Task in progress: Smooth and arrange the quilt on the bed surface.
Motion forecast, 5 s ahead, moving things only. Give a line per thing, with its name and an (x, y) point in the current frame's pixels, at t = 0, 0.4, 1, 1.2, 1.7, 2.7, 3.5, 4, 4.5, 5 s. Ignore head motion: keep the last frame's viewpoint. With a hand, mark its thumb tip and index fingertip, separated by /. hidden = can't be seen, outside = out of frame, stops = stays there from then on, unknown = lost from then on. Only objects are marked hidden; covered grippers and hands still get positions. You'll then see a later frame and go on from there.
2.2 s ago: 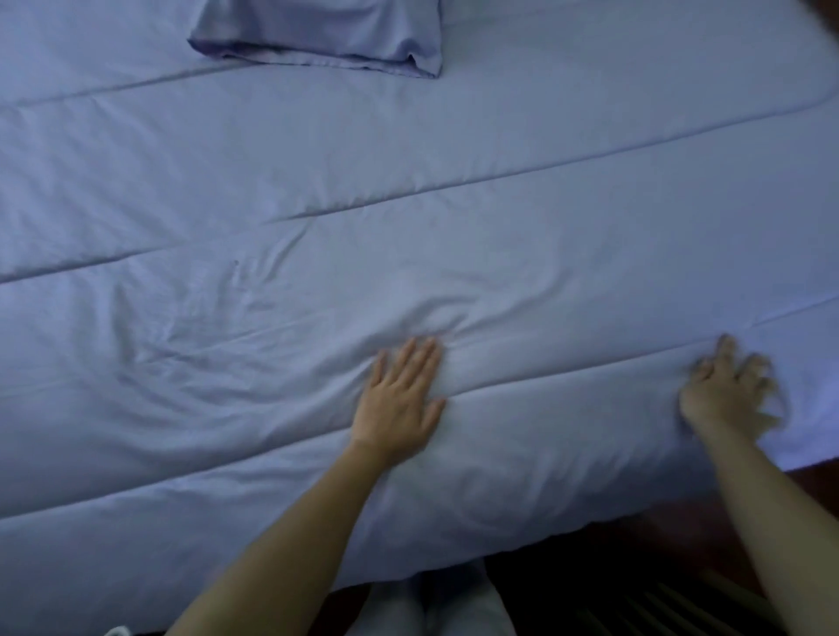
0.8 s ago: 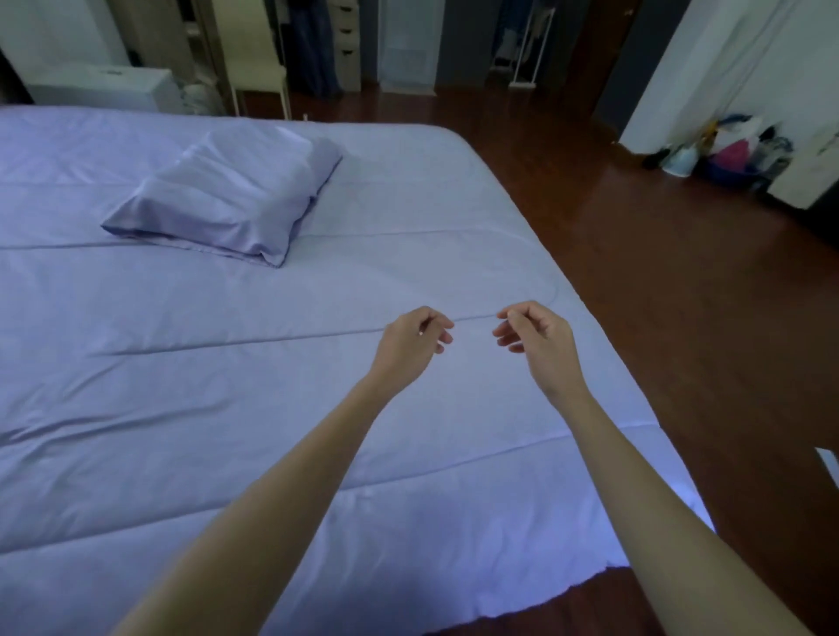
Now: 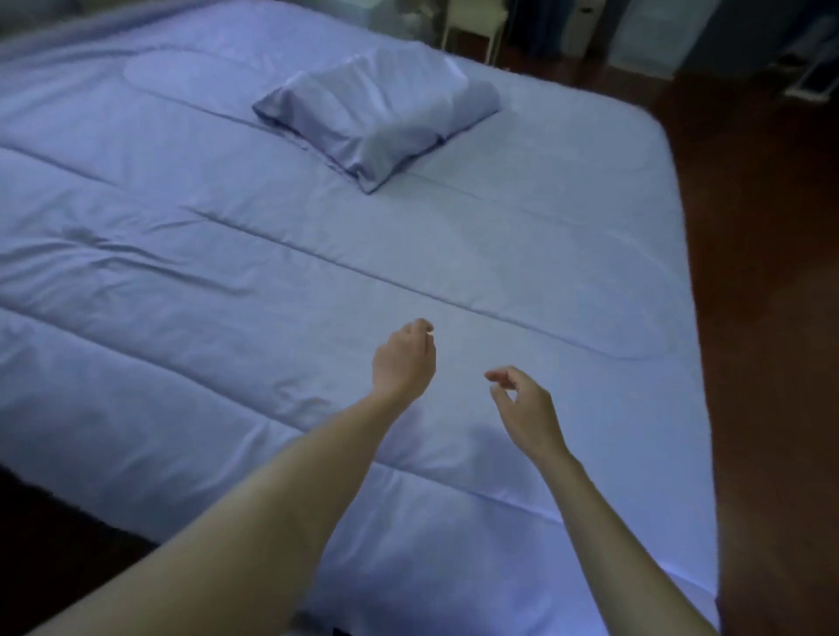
left hand: (426, 341)/(427, 333) (459, 440)/(457, 410) (280, 411)/(240, 397) (343, 393)/(313, 371) (467, 434)/(466, 401) (535, 531)/(532, 532) outside outside outside (764, 273)/(771, 256)
right hand: (495, 391)/(485, 380) (507, 452)/(508, 424) (584, 429)/(589, 419) (433, 374)/(429, 350) (645, 394)/(656, 381) (717, 631)/(710, 607) outside outside outside (705, 221)/(717, 225)

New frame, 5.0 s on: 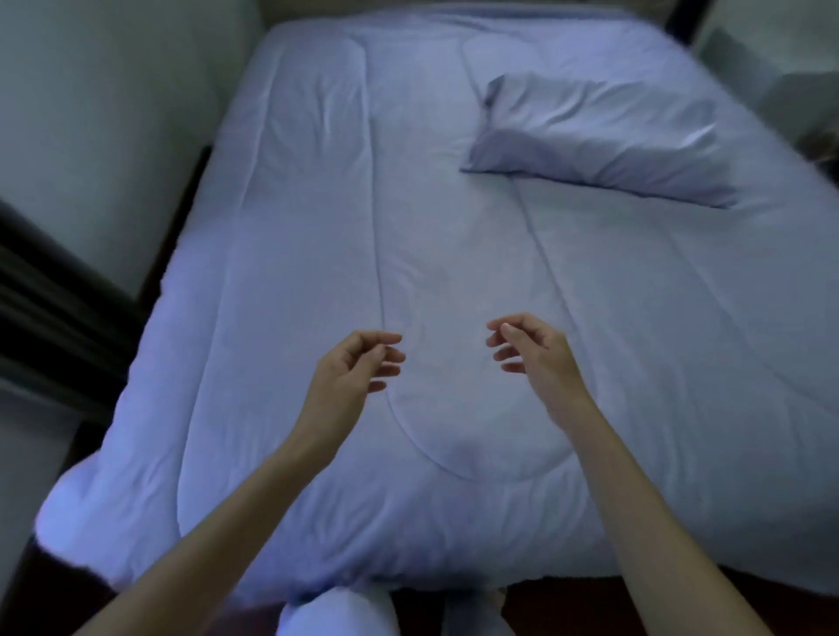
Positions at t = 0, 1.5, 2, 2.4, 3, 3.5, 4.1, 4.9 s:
left hand: (383, 347)/(404, 342) (386, 353)/(370, 331) (385, 460)/(355, 433) (415, 466)/(400, 430) (602, 470)/(558, 444) (752, 389)/(708, 357) (596, 356)/(576, 331) (719, 333)/(683, 310)
right hand: (505, 329)/(490, 330) (427, 372)/(434, 345) (616, 442)/(627, 417) (497, 462)/(510, 430) (784, 508)/(789, 480) (820, 423)/(799, 410) (699, 362)/(691, 339) (751, 306)/(734, 289)

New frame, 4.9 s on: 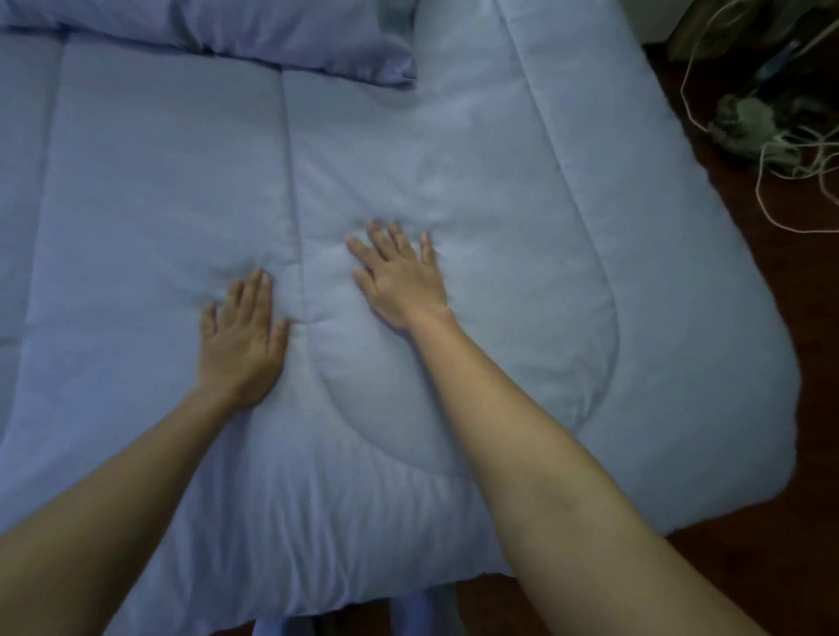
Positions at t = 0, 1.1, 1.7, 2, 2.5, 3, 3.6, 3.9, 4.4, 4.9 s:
left hand: (283, 320)/(261, 279) (205, 492)/(166, 449) (426, 608)/(414, 521) unknown
right hand: (359, 268)/(355, 236) (449, 482)/(442, 438) (673, 501)/(639, 480) unknown

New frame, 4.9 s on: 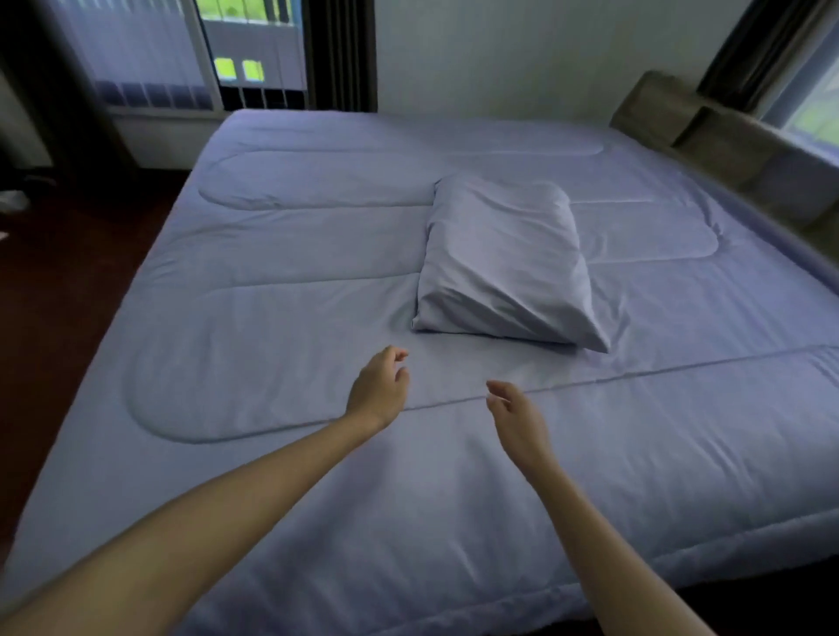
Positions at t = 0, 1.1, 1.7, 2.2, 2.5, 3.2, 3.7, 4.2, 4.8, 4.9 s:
left hand: (403, 371)/(404, 358) (335, 460)/(305, 442) (281, 511)/(244, 501) (641, 418)/(620, 397) (633, 378)/(613, 358) (688, 398)/(668, 380) (558, 403)/(524, 419) (815, 349)/(781, 334) (722, 385)/(685, 375) (730, 387)/(694, 379)
right hand: (491, 397)/(486, 382) (639, 421)/(646, 404) (441, 521)/(425, 489) (777, 486)/(776, 467) (728, 399)/(719, 386) outside (658, 366)/(638, 352) outside outside outside

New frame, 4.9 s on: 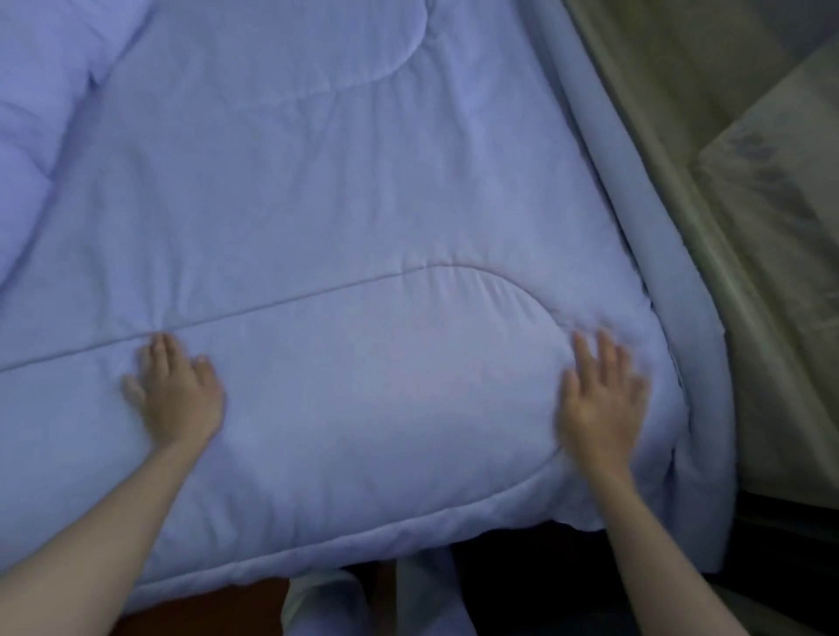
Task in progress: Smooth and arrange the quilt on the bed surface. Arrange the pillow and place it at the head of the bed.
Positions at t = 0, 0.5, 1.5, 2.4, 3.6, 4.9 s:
lavender pillow: (46, 98) (46, 98) outside outside outside outside
left hand: (201, 362)/(171, 348) (187, 411)/(171, 379) outside outside outside outside
right hand: (574, 372)/(586, 339) (302, 390)/(317, 346) outside outside outside/(17, 286) outside

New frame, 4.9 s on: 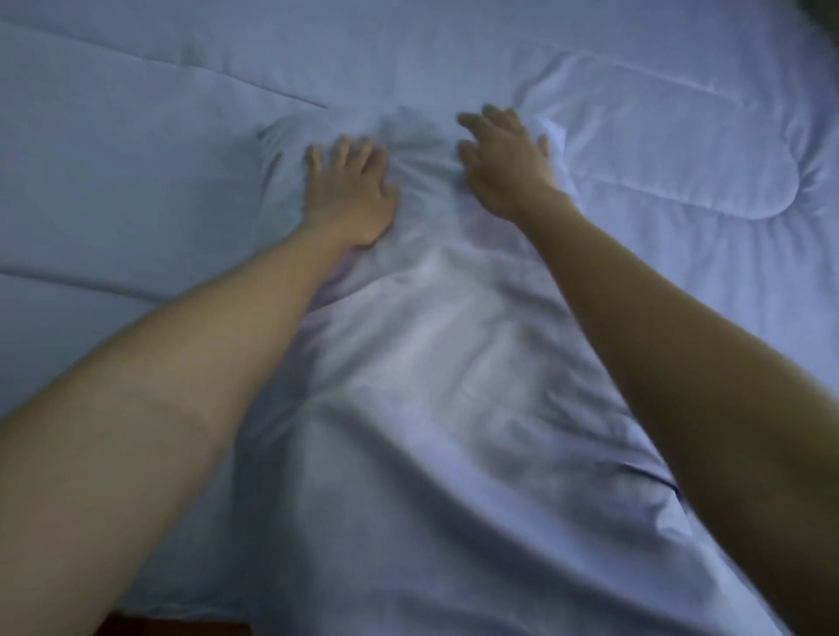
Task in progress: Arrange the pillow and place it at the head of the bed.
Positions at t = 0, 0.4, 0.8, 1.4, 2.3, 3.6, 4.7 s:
lavender pillow: (439, 367) (421, 360) (415, 354) (414, 337) (411, 354) outside outside
left hand: (385, 174)/(371, 145) (341, 153)/(300, 111) (404, 424)/(317, 354) outside/(281, 611) (359, 398)/(325, 389) outside outside
right hand: (460, 150)/(458, 123) (521, 195)/(538, 161) (593, 367)/(602, 323) (684, 504)/(660, 464) (594, 379)/(570, 343) outside outside

